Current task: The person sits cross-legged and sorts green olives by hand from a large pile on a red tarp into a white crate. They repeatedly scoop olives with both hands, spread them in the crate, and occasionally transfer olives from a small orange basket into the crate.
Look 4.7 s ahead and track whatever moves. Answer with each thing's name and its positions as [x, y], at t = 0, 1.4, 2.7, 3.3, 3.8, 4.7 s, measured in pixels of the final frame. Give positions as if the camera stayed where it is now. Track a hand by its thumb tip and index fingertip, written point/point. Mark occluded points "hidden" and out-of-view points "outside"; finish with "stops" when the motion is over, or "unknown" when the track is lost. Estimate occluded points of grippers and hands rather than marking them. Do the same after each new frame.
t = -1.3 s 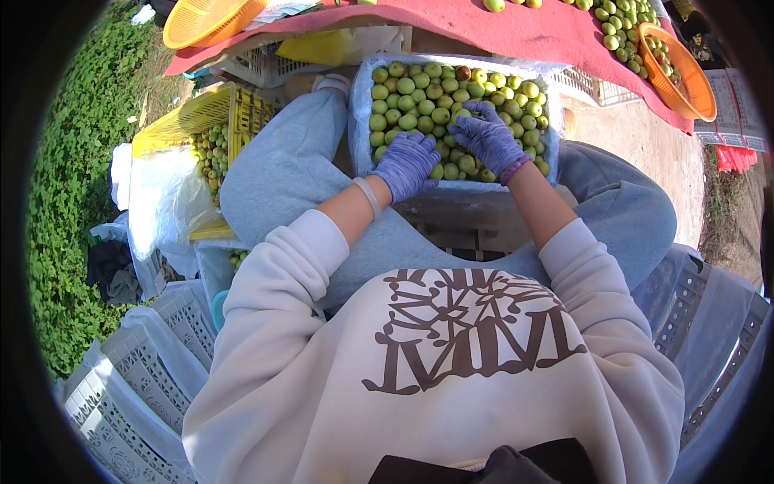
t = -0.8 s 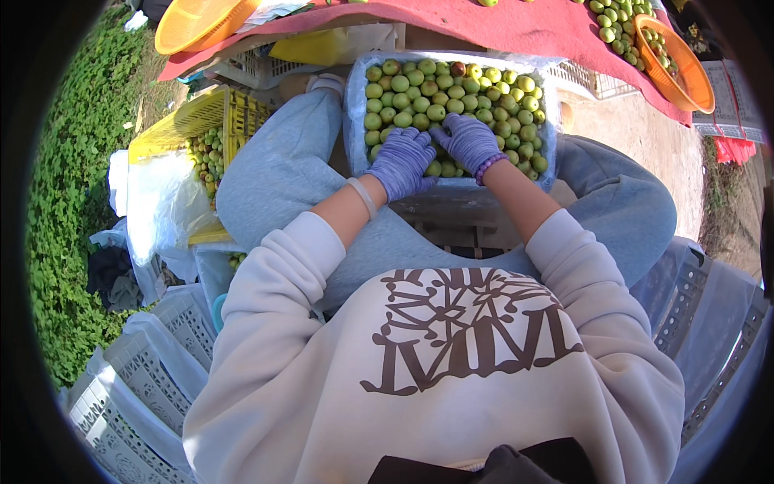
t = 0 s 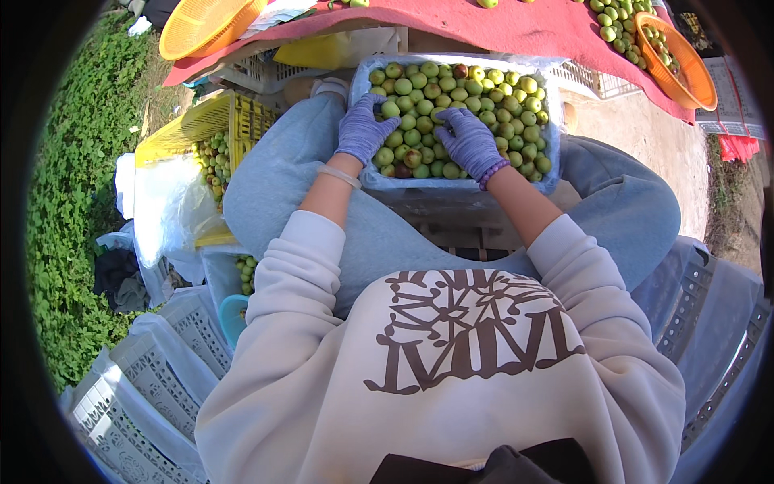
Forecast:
left hand: [398, 119]/[381, 103] [413, 170]/[407, 151] [391, 152]/[371, 133] [413, 158]/[403, 136] [428, 148]/[426, 120] [468, 168]/[470, 151]
right hand: [436, 132]/[440, 117] [436, 177]/[436, 158] [416, 159]/[421, 146] [504, 142]/[504, 135] [483, 167]/[480, 148] [527, 143]/[540, 136]

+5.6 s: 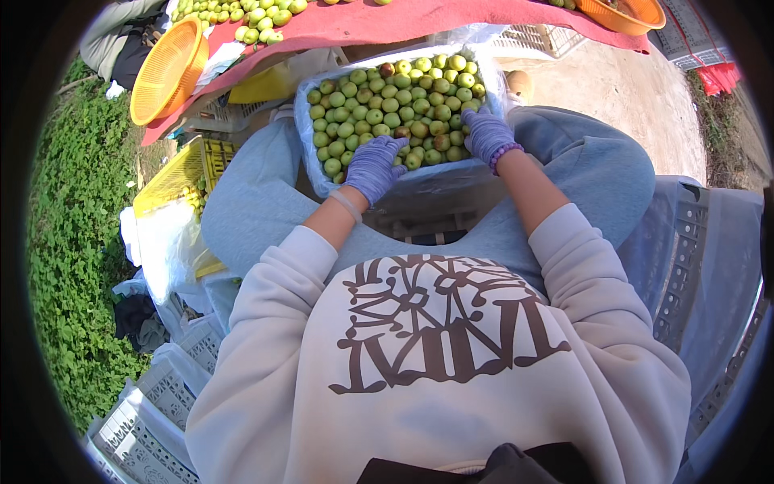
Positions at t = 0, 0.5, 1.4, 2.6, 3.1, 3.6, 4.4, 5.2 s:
left hand: [404, 168]/[404, 144] [416, 174]/[417, 154] [422, 152]/[422, 122] [404, 157]/[399, 122] [335, 155]/[324, 131] [340, 165]/[332, 140] [329, 131]/[312, 112] unknown
right hand: [466, 139]/[469, 121] [460, 151]/[477, 141] [449, 145]/[461, 129] [442, 138]/[440, 122] [392, 155]/[388, 138] [370, 165]/[361, 147] outside unknown

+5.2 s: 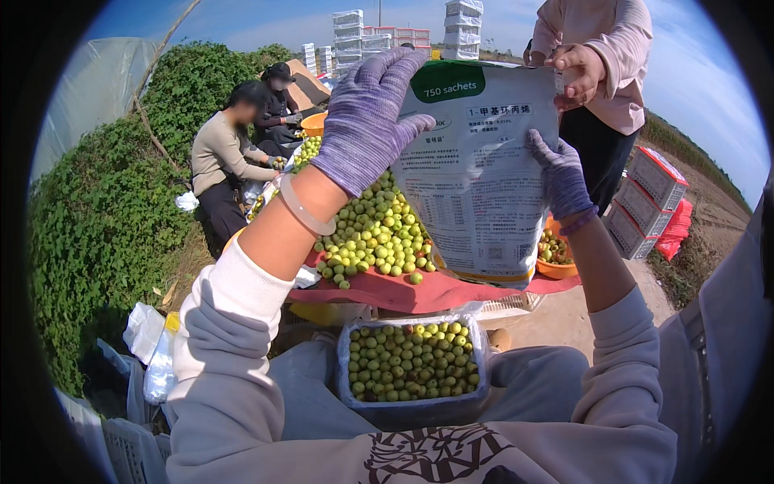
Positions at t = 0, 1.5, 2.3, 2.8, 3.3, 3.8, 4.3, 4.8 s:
white and green sachet bag: [479, 169] [321, 335] [319, 311] [327, 286] [181, 238] [100, 343] [142, 312] [106, 376]
left hand: [422, 121]/[415, 66] [252, 295]/[251, 284] [205, 303]/[204, 293] [252, 303]/[212, 257] [159, 295]/[172, 298] [102, 359]/[102, 357] [118, 336]/[124, 333] [131, 400]/[130, 414]
right hand: [528, 134]/[522, 140] [288, 283]/[279, 269] [397, 213]/[377, 208] [389, 132]/[383, 133] unknown

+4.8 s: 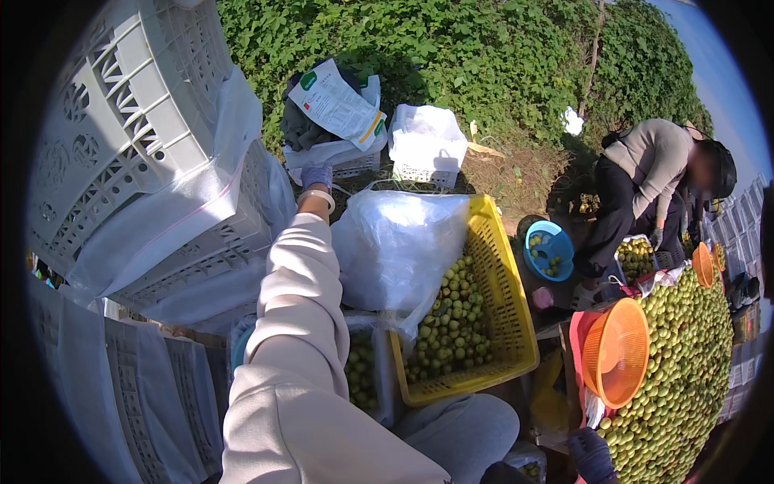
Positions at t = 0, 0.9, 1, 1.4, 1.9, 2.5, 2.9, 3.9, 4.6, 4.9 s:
left hand: [332, 160]/[310, 159] [477, 281]/[488, 270] [530, 344]/[543, 333] outside/[591, 477] [527, 475]/[529, 470] outside outside outside/[528, 482] outside outside
right hand: [571, 441]/[571, 437] outside outside unknown

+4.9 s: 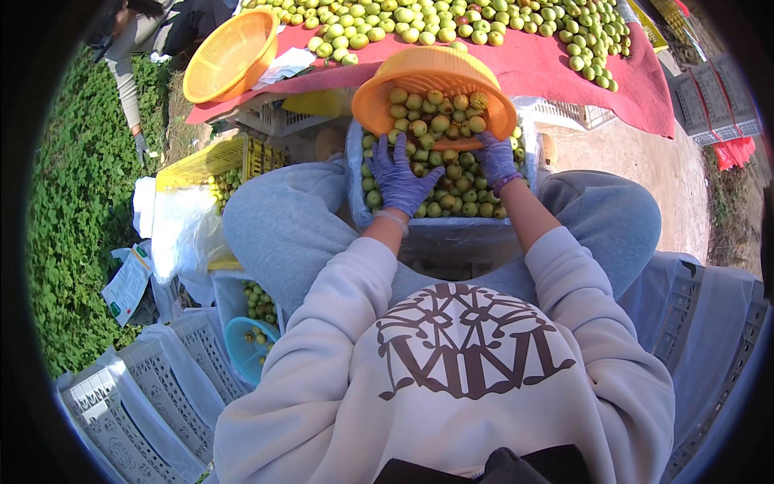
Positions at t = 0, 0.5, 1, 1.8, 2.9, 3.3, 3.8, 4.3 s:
orange plastic basket: [434, 98] [434, 96] [443, 95] [462, 100] [500, 113] [496, 123] [493, 132] [515, 120]
left hand: [440, 174]/[402, 134] [435, 174]/[398, 137] [447, 184]/[421, 140] [444, 177]/[424, 136] [438, 140]/[429, 124] [430, 120]/[438, 119] [423, 116]/[434, 115] [457, 115]/[460, 112]
right hand: [478, 127]/[478, 120] [479, 128]/[476, 125] [490, 128]/[489, 123] [513, 128]/[509, 126] [559, 138]/[559, 124] [555, 142]/[562, 124] [554, 146]/[561, 127] [577, 153]/[587, 137]

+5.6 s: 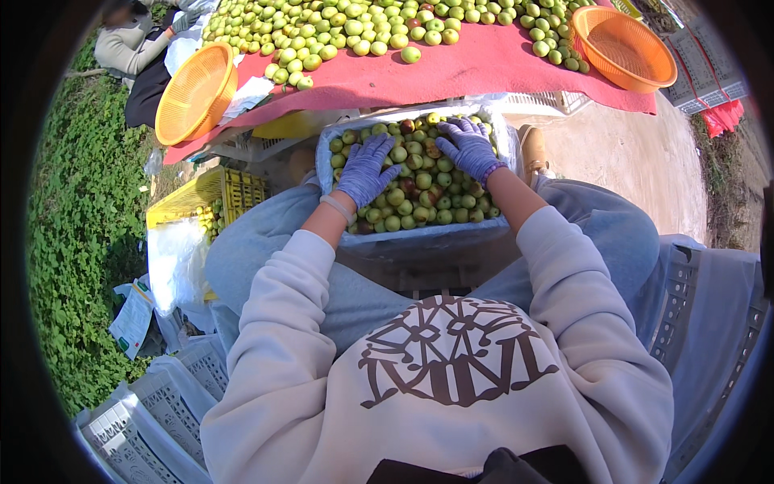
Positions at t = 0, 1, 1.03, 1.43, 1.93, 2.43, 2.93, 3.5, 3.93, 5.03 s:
left hand: [398, 169]/[392, 138] [350, 154]/[344, 135] [350, 154]/[344, 135] [389, 183]/[379, 153] [427, 207]/[416, 166] [424, 199]/[431, 169] [399, 193]/[394, 162] [374, 199]/[355, 188] [371, 207]/[353, 192] [347, 194]/[347, 193]
right hand: [439, 144]/[442, 125] [393, 137]/[397, 121] [394, 136]/[398, 120] [384, 147]/[384, 134] [424, 187]/[423, 167] [444, 192]/[439, 176] [455, 189]/[455, 165] [439, 185]/[430, 169] [403, 194]/[394, 178] [367, 215]/[375, 194]

